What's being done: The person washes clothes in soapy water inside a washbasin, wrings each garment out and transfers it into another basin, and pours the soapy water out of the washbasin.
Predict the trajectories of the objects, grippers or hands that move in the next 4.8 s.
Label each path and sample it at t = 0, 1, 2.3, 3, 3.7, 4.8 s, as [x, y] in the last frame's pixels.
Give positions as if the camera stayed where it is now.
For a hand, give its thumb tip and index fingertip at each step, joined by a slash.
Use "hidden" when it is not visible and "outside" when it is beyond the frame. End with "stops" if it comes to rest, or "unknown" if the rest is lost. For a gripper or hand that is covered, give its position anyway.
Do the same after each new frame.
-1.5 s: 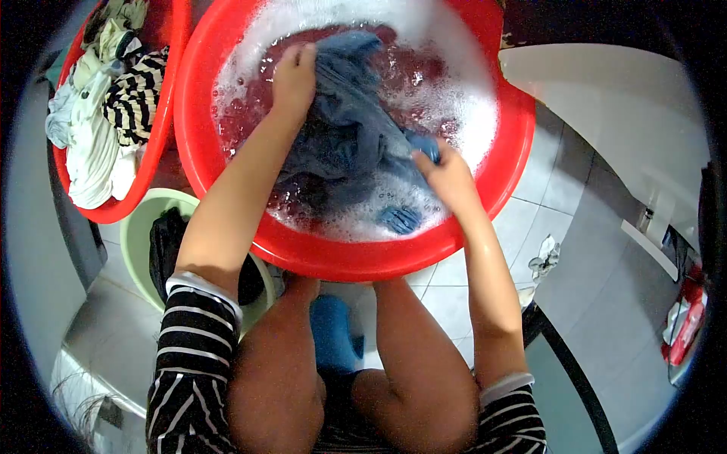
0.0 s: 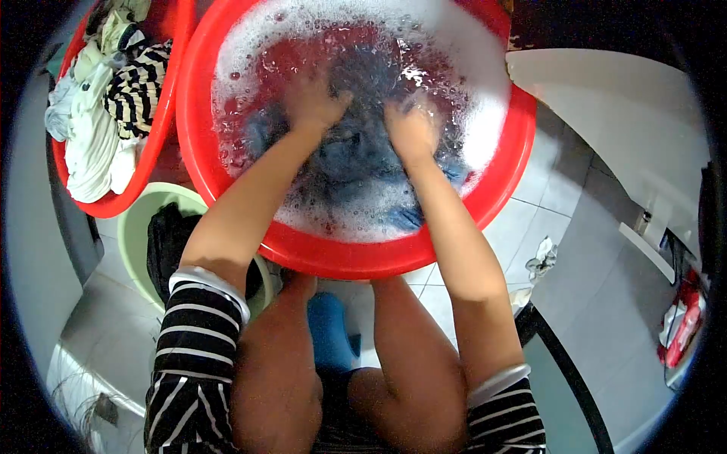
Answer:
blue denim jeans: [358, 136] [359, 138] [360, 150] [365, 145] [355, 143] [405, 136]
left hand: [351, 98]/[334, 65] [355, 86]/[345, 67] [387, 93]/[380, 78] [379, 75]/[372, 68] [273, 99]/[287, 75] [391, 109]/[372, 104]
right hand: [382, 106]/[408, 96] [382, 90]/[395, 80] [390, 106]/[394, 79] [449, 100]/[429, 104] [356, 122]/[375, 99] [380, 82]/[363, 71]

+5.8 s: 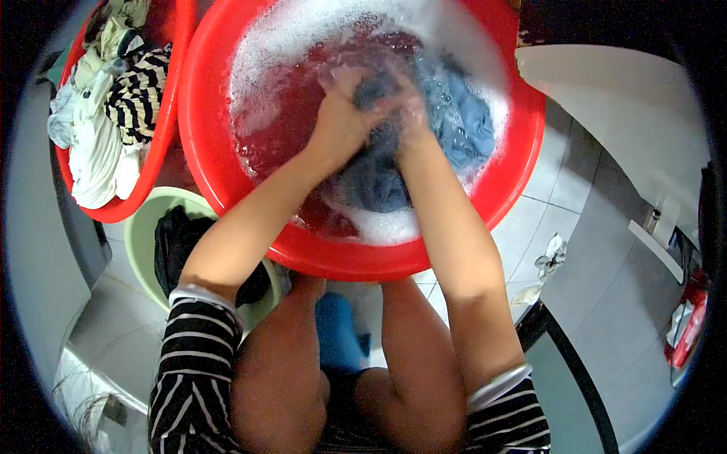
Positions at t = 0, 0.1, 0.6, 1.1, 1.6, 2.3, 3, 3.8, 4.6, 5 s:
blue denim jeans: [398, 136] [410, 128] [383, 121] [392, 128] [413, 124] [385, 129] [383, 122] [367, 108] [374, 109] [380, 91]
left hand: [392, 103]/[373, 80] [397, 116]/[378, 100] [340, 68]/[327, 43] [371, 94]/[370, 74] [395, 119]/[381, 109] [360, 92]/[350, 69] [346, 64]/[334, 52] [347, 112]/[340, 98] [348, 172]/[372, 125] [371, 156]/[374, 121]
right hand: [387, 62]/[369, 62] [394, 65]/[369, 64] [438, 71]/[441, 64] [376, 77]/[361, 69] [383, 94]/[364, 84] [386, 83]/[383, 76] [423, 77]/[428, 66] [384, 123]/[407, 92] [386, 199]/[392, 151] [413, 160]/[415, 120]

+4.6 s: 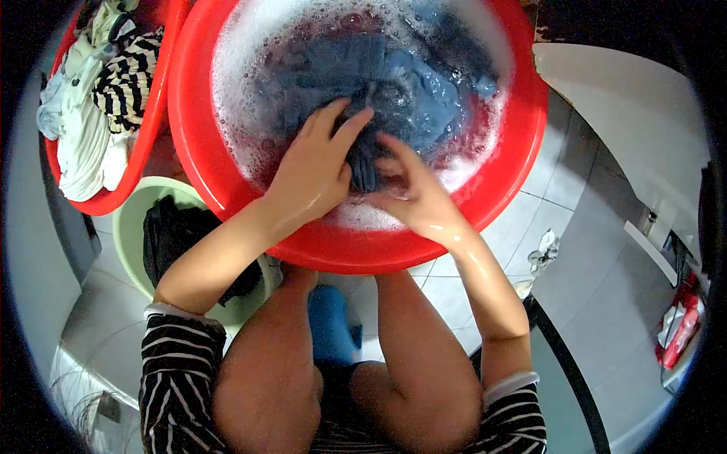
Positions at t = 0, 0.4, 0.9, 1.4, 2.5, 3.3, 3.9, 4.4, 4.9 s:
blue denim jeans: [375, 96] [379, 79] [374, 101] [376, 113] [408, 125] [375, 87] [345, 147] hidden [364, 212]
left hand: [346, 162]/[373, 113] [368, 145]/[372, 110] [335, 184]/[347, 151] [345, 117]/[360, 87] [307, 112]/[330, 80] [344, 98]/[346, 82] [207, 204]/[244, 140] unknown
right hand: [384, 190]/[391, 141] [411, 151]/[414, 110] [425, 149]/[426, 112] [422, 138]/[446, 91] [524, 158]/[510, 126] [383, 118]/[401, 87] [476, 157]/[456, 143] unknown

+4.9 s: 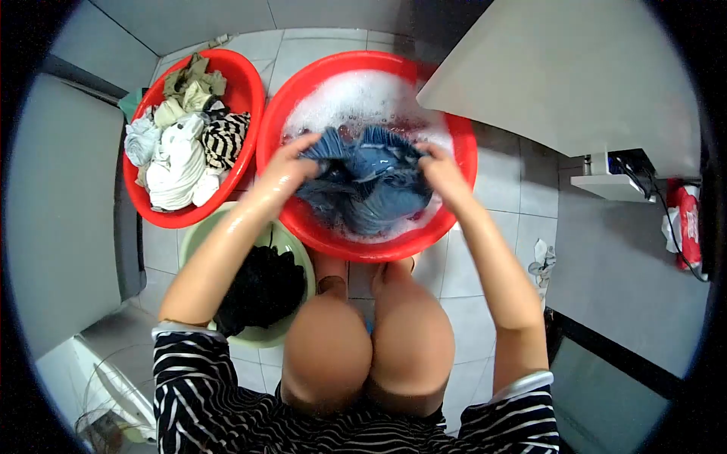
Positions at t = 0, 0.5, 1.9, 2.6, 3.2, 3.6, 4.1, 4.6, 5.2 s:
blue denim jeans: [366, 176] [364, 182] [358, 183] [365, 158] [374, 178] [368, 179] [370, 164] [373, 174] [370, 166]
left hand: [314, 172]/[327, 140] [347, 170]/[337, 157] [354, 147]/[345, 132] [350, 133]/[335, 117] [363, 157]/[364, 131] [351, 155]/[338, 136] [377, 143]/[365, 143] [367, 166]/[359, 147] [386, 166]/[378, 149]
right hand: [416, 161]/[412, 148] [378, 181]/[386, 162] [378, 174]/[385, 153] [393, 144]/[396, 140] [374, 162]/[387, 134] [380, 160]/[396, 156] [389, 141]/[381, 141] [385, 159]/[398, 154] [388, 142]/[379, 144]

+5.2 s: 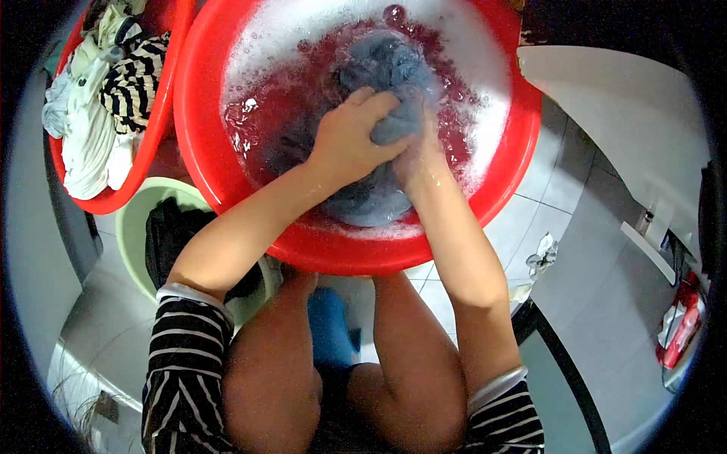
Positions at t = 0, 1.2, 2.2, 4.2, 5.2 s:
blue denim jeans: [369, 125] [354, 142] [350, 123] [342, 148] [352, 133]
left hand: [398, 137]/[389, 101] [339, 104]/[335, 65] [344, 115]/[349, 74] [358, 97]/[353, 58] [359, 124]/[349, 87]
right hand: [408, 87]/[390, 84] [395, 129]/[413, 99] [397, 134]/[423, 96] [385, 86]/[379, 77] [386, 134]/[410, 114]

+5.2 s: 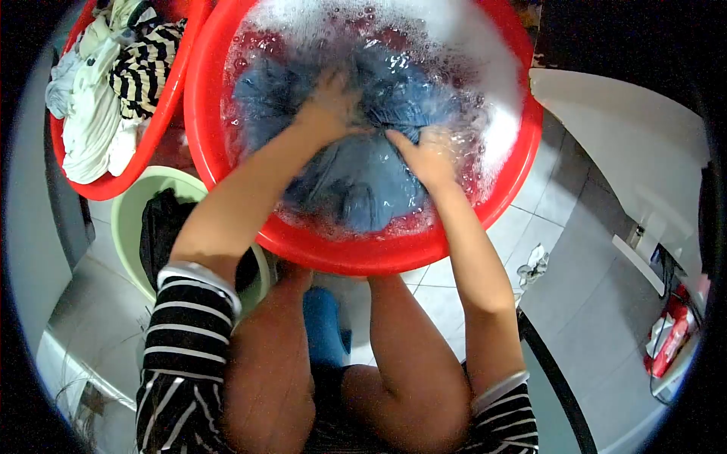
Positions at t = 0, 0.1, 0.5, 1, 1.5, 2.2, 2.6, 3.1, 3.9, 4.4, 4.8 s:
blue denim jeans: [358, 136] [356, 131] [343, 127] [396, 144] [374, 119] [374, 132] [370, 129] [369, 125] [365, 137] [362, 119] [366, 125]
left hand: [366, 127]/[359, 90] [368, 110]/[362, 82] [346, 135]/[353, 107] [317, 147]/[333, 123] [366, 130]/[365, 106] [366, 120]/[365, 95] [360, 126]/[367, 95] [378, 131]/[368, 108] [359, 143]/[371, 104] [359, 136]/[368, 112] [351, 102]/[351, 93]
right hand: [392, 140]/[415, 122] [391, 142]/[411, 125] [411, 149]/[421, 137] [500, 169]/[494, 147] [388, 135]/[404, 139] [427, 125]/[415, 124] [390, 149]/[409, 139] [397, 109]/[387, 115] [401, 171]/[422, 139] [396, 160]/[411, 151] [415, 162]/[411, 153]

